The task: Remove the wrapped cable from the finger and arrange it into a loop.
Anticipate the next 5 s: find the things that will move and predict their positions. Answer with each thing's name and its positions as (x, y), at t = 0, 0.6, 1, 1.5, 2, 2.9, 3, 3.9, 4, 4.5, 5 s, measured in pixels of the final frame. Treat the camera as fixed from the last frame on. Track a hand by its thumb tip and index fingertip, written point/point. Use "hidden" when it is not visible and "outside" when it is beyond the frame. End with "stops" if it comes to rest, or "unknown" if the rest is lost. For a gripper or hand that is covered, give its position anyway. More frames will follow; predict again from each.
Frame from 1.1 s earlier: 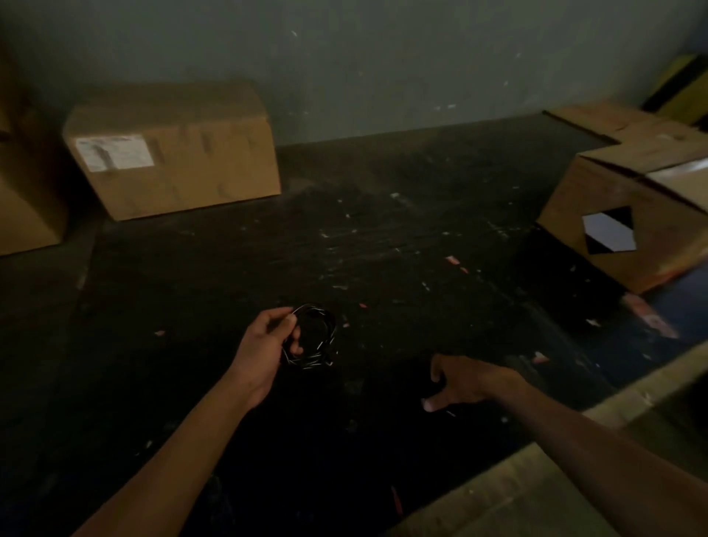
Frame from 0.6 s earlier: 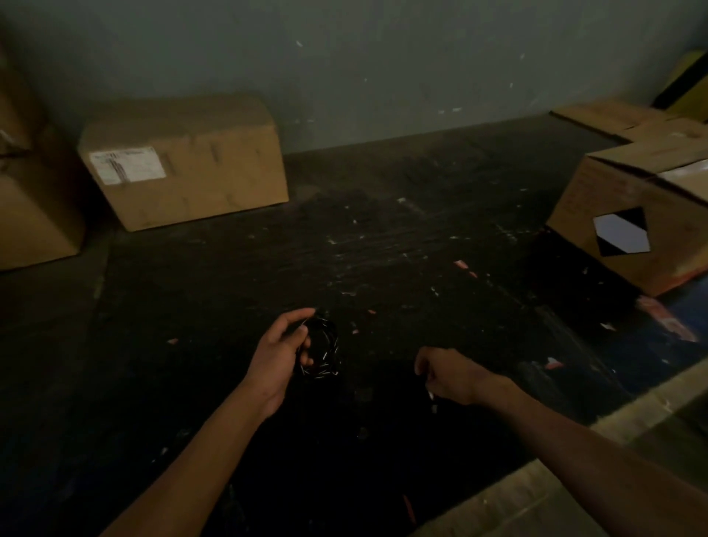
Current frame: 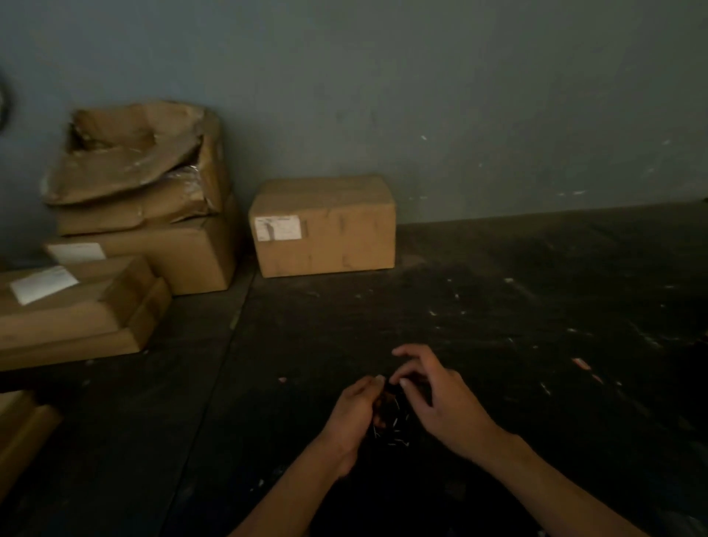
coiled black cable: (391, 416) (386, 401) (374, 396) (380, 382) (389, 389) (386, 391) (383, 392) (376, 406) (376, 409) (380, 402) (380, 395)
left hand: (381, 375)/(403, 387) (379, 375)/(398, 388) (364, 367)/(381, 378) (369, 364)/(381, 376) (373, 371)/(379, 359) (369, 378)/(372, 361) (366, 376)/(370, 360) (375, 393)/(369, 377) (376, 394)/(369, 377) (375, 387)/(367, 366) (363, 406)/(357, 376)
right hand: (399, 383)/(392, 347) (394, 382)/(390, 379) (392, 383)/(387, 380) (384, 394)/(379, 396) (382, 391)/(379, 398) (384, 385)/(373, 385) (380, 392)/(371, 388) (382, 380)/(382, 374) (382, 378)/(378, 366) (395, 362)/(392, 363) (407, 381)/(397, 374)

